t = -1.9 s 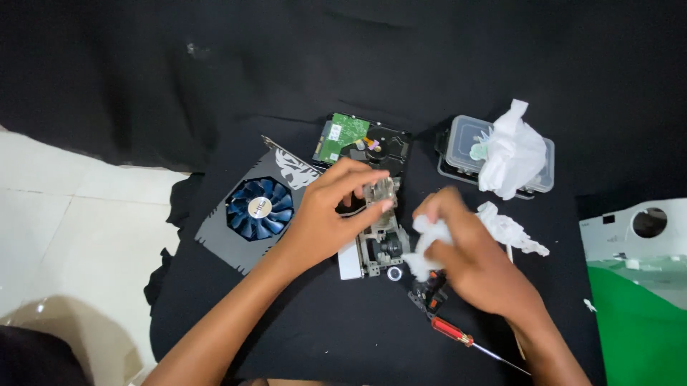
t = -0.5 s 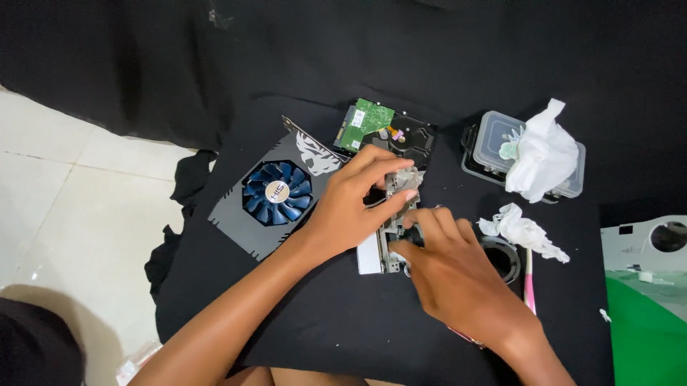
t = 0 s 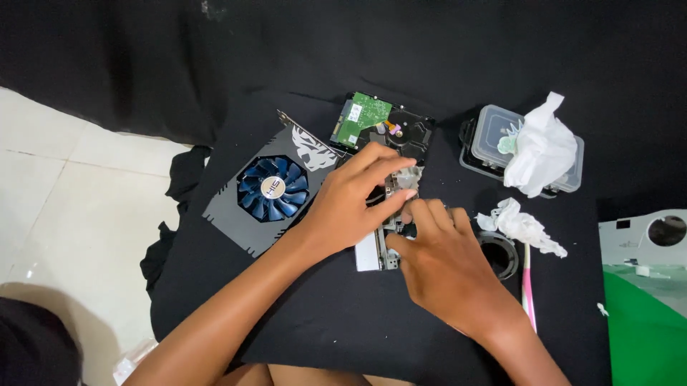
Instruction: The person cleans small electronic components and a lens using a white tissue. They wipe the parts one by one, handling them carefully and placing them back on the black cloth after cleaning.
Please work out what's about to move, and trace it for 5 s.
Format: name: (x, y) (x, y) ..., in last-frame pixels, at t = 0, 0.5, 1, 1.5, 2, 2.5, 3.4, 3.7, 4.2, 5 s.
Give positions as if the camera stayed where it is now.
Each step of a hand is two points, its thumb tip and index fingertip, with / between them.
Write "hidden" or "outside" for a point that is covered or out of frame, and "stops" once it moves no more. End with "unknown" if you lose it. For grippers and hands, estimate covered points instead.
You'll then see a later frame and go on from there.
crumpled white tissue: hidden (393, 239) (451, 220) (425, 245) (475, 242) (477, 236) (481, 239) (486, 240) (474, 240) (483, 241)
left hand: (409, 192)/(414, 163) (407, 193)/(410, 163) (399, 177)/(399, 150) (400, 178)/(402, 152) (402, 182)/(403, 154) (402, 184)/(404, 155) stops
right hand: (410, 253)/(403, 254) (414, 238)/(389, 229) (459, 219)/(449, 211) (425, 256)/(410, 246) (457, 241)/(451, 236) (439, 244)/(425, 220) (441, 250)/(431, 223) (448, 246)/(436, 221) (440, 250)/(424, 209) (444, 253)/(435, 226)

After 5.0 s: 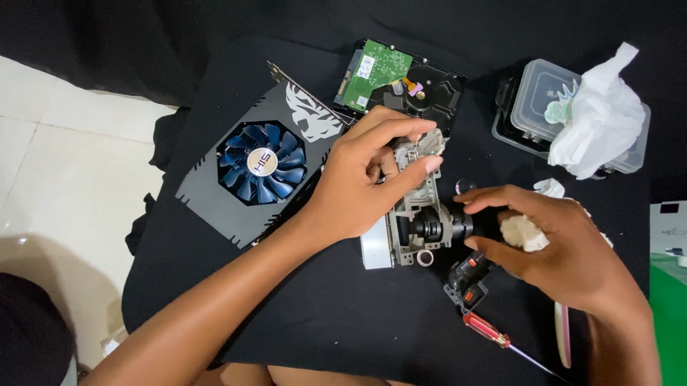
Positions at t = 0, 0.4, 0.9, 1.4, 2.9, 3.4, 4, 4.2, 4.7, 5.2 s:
crumpled white tissue: (523, 233) (515, 231) (521, 241) (523, 248) (484, 231) (484, 228) (488, 227) (480, 230) (482, 227) (481, 223)
left hand: (430, 164)/(436, 128) (431, 164)/(436, 129) (430, 166)/(436, 131) (432, 171)/(438, 135) (437, 174)/(441, 137) stops
right hand: (471, 244)/(462, 211) (475, 217)/(463, 197) (468, 245)/(456, 202) (457, 259)/(458, 207) (433, 232)/(441, 214) (436, 230)/(442, 215) (445, 231)/(442, 213) (438, 229)/(442, 211) (438, 239)/(442, 215) (436, 236)/(445, 216)

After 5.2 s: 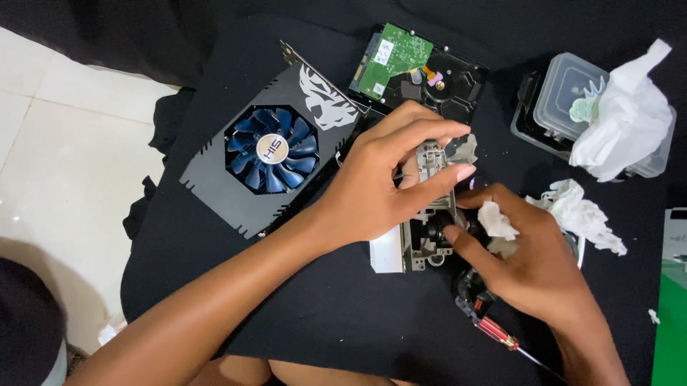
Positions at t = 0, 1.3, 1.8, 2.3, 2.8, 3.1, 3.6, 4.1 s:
crumpled white tissue: (497, 222) (486, 225) (486, 227) (532, 218) (470, 247) (469, 235) (511, 221) (516, 232)
grey metal optical assembly with lens barrel: (429, 210) (429, 208) (428, 208) (429, 207) (429, 207) (428, 208) (439, 155) (439, 155)
left hand: (461, 173)/(468, 133) (461, 172)/(467, 131) (460, 173)/(467, 132) (457, 166)/(464, 129) (459, 167)/(464, 128) (458, 166)/(466, 129) (474, 207)/(490, 181) (474, 225)/(492, 204)
right hand: (449, 233)/(458, 213) (450, 229)/(457, 208) (449, 231)/(458, 210) (519, 227)/(512, 198) (455, 232)/(448, 215) (451, 244)/(441, 222) (485, 215)/(500, 190) (492, 225)/(478, 212)

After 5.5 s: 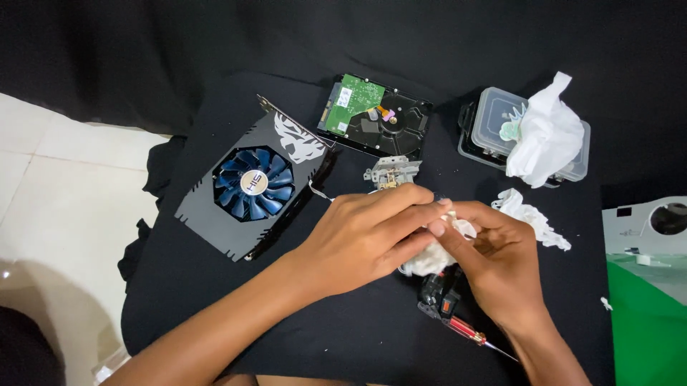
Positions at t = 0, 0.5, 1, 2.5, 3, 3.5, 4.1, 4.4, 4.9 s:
crumpled white tissue: (438, 247) (480, 208) (495, 200) (461, 206) (501, 219) (476, 235) (480, 215) (447, 222) (454, 230)
grey metal optical assembly with lens barrel: (392, 175) (392, 175) (398, 225) (396, 225) (402, 182) stops
small round glass lens: (437, 200) (437, 200) (437, 200) (439, 197) (448, 204) (431, 222) (423, 207) hidden hidden
left hand: (434, 229)/(441, 211) (432, 228)/(432, 184) (401, 188)/(412, 167) (399, 192)/(415, 171) (419, 213)/(432, 179) (431, 241)/(442, 209) (418, 225)/(434, 195) (412, 228)/(433, 199) (425, 246)/(441, 204)
right hand: (435, 226)/(431, 208) (458, 212)/(454, 203) (480, 188)/(479, 187) (442, 209)/(441, 187) (458, 205)/(460, 202) (444, 218)/(442, 225) (470, 214)/(471, 192) (431, 230)/(435, 199) (439, 229)/(426, 212)

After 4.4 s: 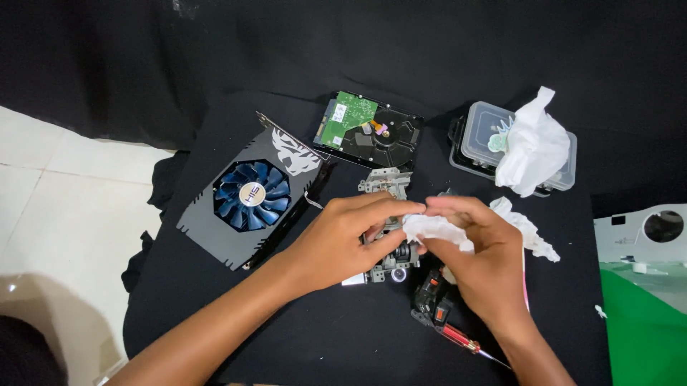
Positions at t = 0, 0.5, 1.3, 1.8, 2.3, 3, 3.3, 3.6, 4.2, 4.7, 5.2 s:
crumpled white tissue: (438, 231) (444, 237) (442, 243) (443, 242) (440, 245) (438, 242) (441, 244) (444, 241) (446, 240) (456, 236) (443, 238)
left hand: (404, 237)/(423, 208) (416, 253)/(430, 213) (408, 238)/(436, 222) (417, 239)/(432, 227) (416, 242)/(422, 241) (417, 241)/(425, 233) (407, 237)/(433, 225) (414, 239)/(428, 224) (410, 233)/(432, 214) (391, 235)/(427, 201) (389, 240)/(425, 192)
right hand: (423, 238)/(425, 208) (430, 237)/(416, 220) (416, 250)/(416, 240) (420, 245)/(426, 274) (412, 257)/(427, 277) (429, 234)/(419, 250) (424, 249)/(423, 237) (430, 244)/(417, 234) (428, 239)/(420, 228) (437, 230)/(425, 220) (427, 231)/(418, 223)

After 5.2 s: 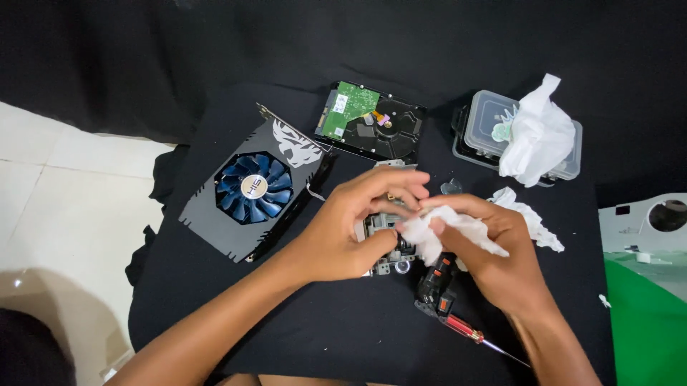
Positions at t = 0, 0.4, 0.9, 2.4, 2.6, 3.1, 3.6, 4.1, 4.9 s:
crumpled white tissue: (447, 229) (448, 226) (443, 239) (450, 228) (442, 235) (453, 237) (450, 241) (447, 240) (510, 216)
small round glass lens: hidden hidden hidden (430, 208) hidden hidden hidden hidden (425, 224)
left hand: (391, 232)/(429, 183) (387, 235)/(427, 180) (394, 237)/(433, 202) (416, 215)/(434, 212) (434, 244)/(433, 248) (423, 241)/(423, 250) (419, 242)/(415, 244) (407, 238)/(411, 241) (426, 236)/(413, 242)
right hand: (430, 223)/(421, 215) (430, 218)/(420, 216) (419, 236)/(420, 221) (438, 223)/(438, 201) (438, 227)/(431, 207) (436, 236)/(429, 238) (436, 240)/(425, 237) (434, 242)/(427, 231) (499, 211)/(476, 196)

